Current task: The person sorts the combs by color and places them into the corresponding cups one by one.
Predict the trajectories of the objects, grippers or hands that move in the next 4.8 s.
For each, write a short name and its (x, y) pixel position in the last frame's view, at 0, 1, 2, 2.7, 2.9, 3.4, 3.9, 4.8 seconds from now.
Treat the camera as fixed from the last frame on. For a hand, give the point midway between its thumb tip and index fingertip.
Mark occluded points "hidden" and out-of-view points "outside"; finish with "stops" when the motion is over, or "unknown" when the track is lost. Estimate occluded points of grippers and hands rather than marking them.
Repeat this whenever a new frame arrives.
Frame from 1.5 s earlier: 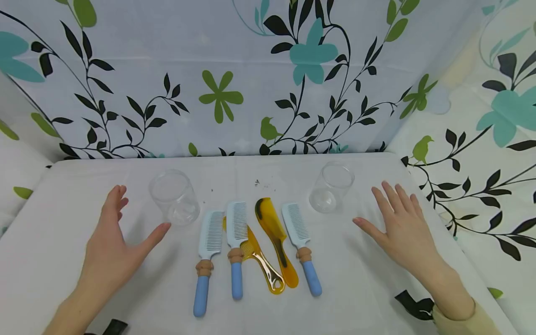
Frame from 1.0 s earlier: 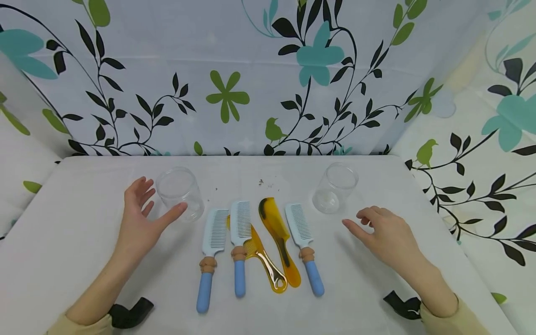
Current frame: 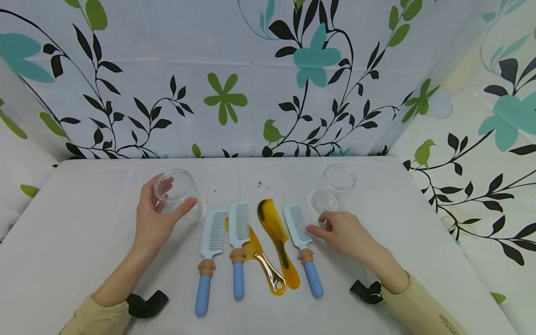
right hand: (309, 228) (297, 226) (295, 226) (292, 224) (291, 223) (291, 224) (292, 222) (294, 219)

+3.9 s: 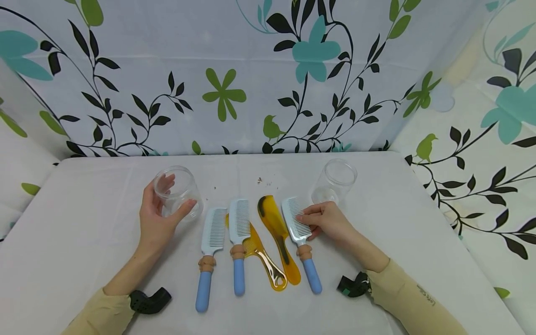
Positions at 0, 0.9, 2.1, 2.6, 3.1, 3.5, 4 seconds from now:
light blue comb with bear handle: (302, 244) (301, 241) (298, 239) (298, 236) (294, 231) (290, 227) (285, 222)
right hand: (293, 219) (294, 216) (293, 213) (294, 210) (291, 204) (289, 200) (285, 195)

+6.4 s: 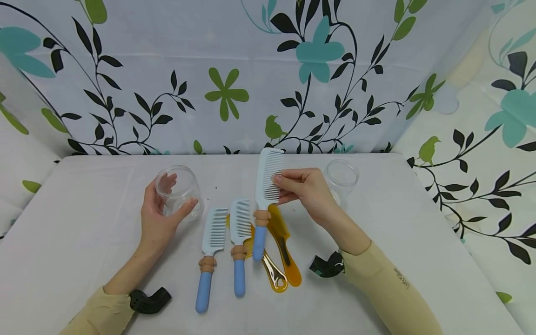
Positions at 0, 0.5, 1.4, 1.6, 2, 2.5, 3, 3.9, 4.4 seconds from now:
light blue comb with bear handle: (263, 205) (259, 200) (251, 190) (247, 188) (243, 184) (239, 176) (233, 165) (220, 147) (214, 146)
right hand: (269, 179) (266, 175) (261, 165) (258, 163) (256, 160) (254, 153) (251, 145) (242, 135) (234, 137)

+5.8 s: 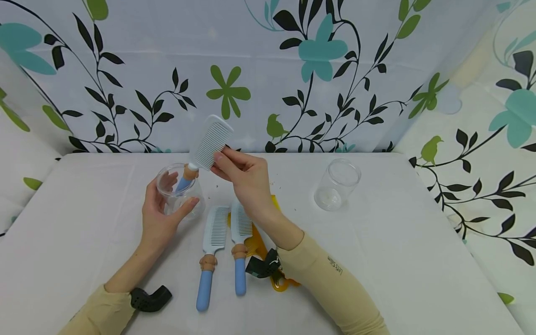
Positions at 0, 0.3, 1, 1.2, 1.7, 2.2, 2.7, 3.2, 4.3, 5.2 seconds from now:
light blue comb with bear handle: (197, 159) (196, 158) (191, 162) (186, 167) stops
right hand: (213, 154) (211, 155) (202, 162) (199, 166) (194, 170) (198, 170) (202, 170) (215, 170) (224, 175) (239, 183)

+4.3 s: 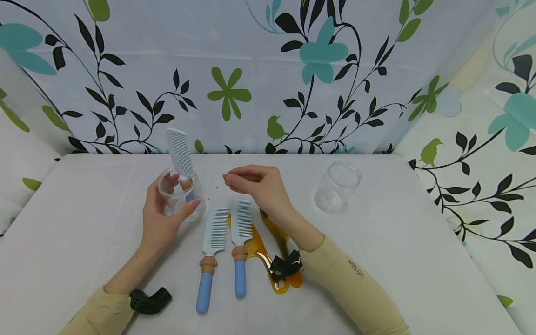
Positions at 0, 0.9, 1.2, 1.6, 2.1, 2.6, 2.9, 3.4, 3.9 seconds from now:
right hand: (225, 176) (239, 184) (242, 186) (243, 191) (245, 195) (245, 199) (246, 200) (248, 204) (247, 207)

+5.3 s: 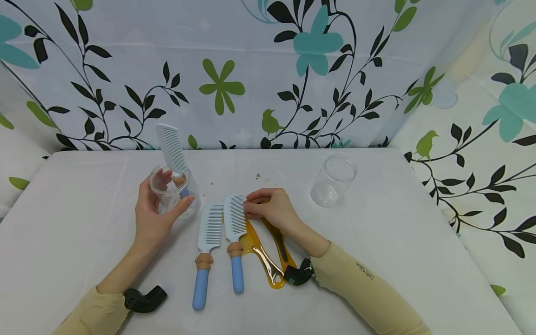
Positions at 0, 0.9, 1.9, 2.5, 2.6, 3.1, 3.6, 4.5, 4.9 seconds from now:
right hand: (241, 203) (237, 205) (233, 210) (231, 217) stops

